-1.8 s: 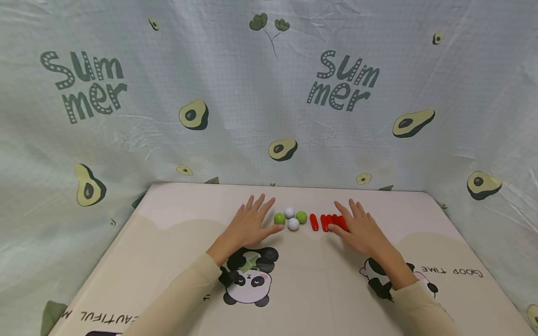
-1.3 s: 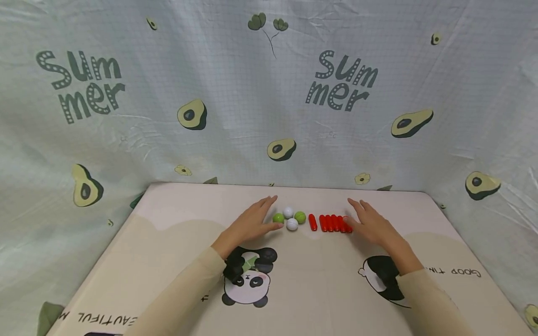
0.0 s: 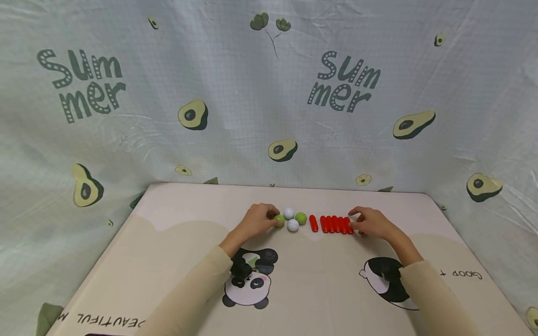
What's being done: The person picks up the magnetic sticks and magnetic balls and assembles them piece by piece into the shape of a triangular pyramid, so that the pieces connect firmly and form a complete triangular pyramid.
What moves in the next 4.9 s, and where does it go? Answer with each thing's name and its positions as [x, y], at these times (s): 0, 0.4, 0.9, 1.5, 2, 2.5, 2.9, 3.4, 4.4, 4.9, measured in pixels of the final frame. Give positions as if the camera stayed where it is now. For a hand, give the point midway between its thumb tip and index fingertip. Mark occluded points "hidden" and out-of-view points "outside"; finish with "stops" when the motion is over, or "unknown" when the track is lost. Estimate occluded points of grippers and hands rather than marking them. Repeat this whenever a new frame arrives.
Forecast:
green magnetic ball: [280, 220] [279, 221] [278, 222] [277, 221] [280, 228] [281, 239] [281, 246] [281, 248] [280, 255] [280, 256]
red magnetic stick: [348, 226] [351, 226] [351, 225] [348, 221] [337, 226] [321, 237] [312, 246] [307, 252] [306, 256] [303, 258]
left hand: [277, 219] [277, 220] [277, 220] [274, 220] [277, 228] [279, 238] [280, 245] [279, 248] [277, 255] [280, 255]
right hand: [346, 222] [346, 223] [346, 226] [344, 222] [332, 229] [319, 240] [309, 248] [304, 255] [302, 259] [300, 261]

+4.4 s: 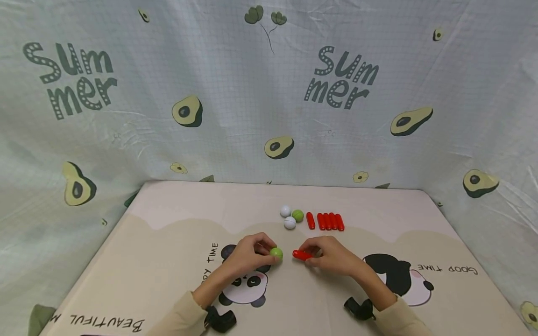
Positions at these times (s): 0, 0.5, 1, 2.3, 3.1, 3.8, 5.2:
green magnetic ball: [277, 254] [276, 255] [278, 257] [278, 265] [273, 262] stops
red magnetic stick: [303, 255] [300, 257] [298, 259] [295, 265] [290, 264] stops
left hand: [274, 253] [276, 254] [277, 256] [278, 264] [272, 262] stops
right hand: [299, 257] [297, 260] [294, 262] [293, 266] [296, 261] [307, 232] [292, 215]

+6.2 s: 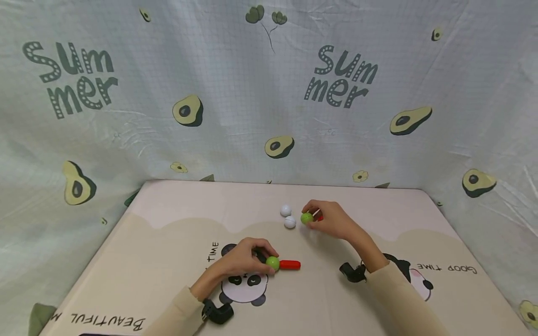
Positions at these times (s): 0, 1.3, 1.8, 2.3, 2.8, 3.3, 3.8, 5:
green magnetic ball: [307, 218] [307, 256] [306, 260] stops
right hand: [302, 220] [302, 257] [300, 261] [300, 261] [301, 261] [301, 261] [302, 261] [312, 219]

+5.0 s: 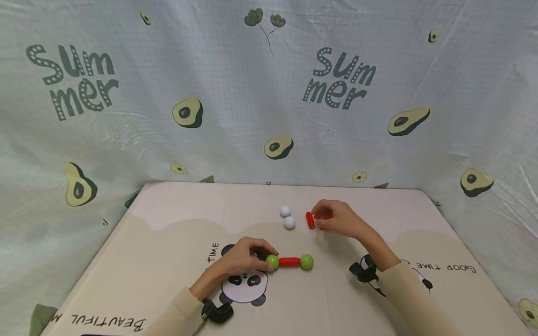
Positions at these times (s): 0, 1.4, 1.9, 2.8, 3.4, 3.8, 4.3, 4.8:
red magnetic stick: [310, 220] [305, 220] [306, 219] [304, 227] [298, 241] stops
right hand: [311, 219] [299, 218] [300, 216] [299, 225] [291, 238] [291, 241] stops

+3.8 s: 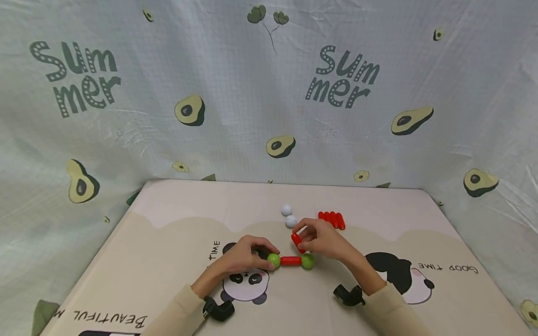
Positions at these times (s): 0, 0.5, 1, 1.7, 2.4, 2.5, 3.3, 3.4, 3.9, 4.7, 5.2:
right hand: [292, 239] [292, 241] [293, 242] [294, 245] [294, 246] [294, 246] [295, 245] [295, 245] [295, 250] [296, 226] [287, 216]

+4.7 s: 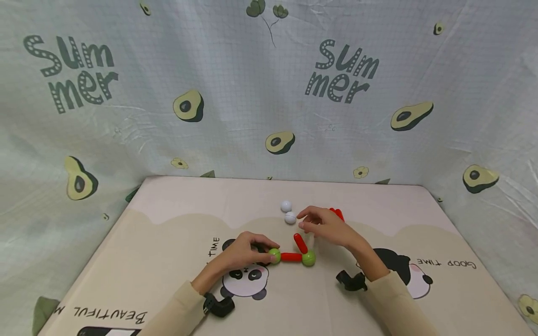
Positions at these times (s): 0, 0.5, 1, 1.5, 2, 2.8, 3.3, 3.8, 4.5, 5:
white magnetic ball: [290, 217] [290, 218] [290, 219] [287, 226] [287, 231] stops
right hand: [295, 223] [286, 213] [285, 217] [282, 224] [281, 232] stops

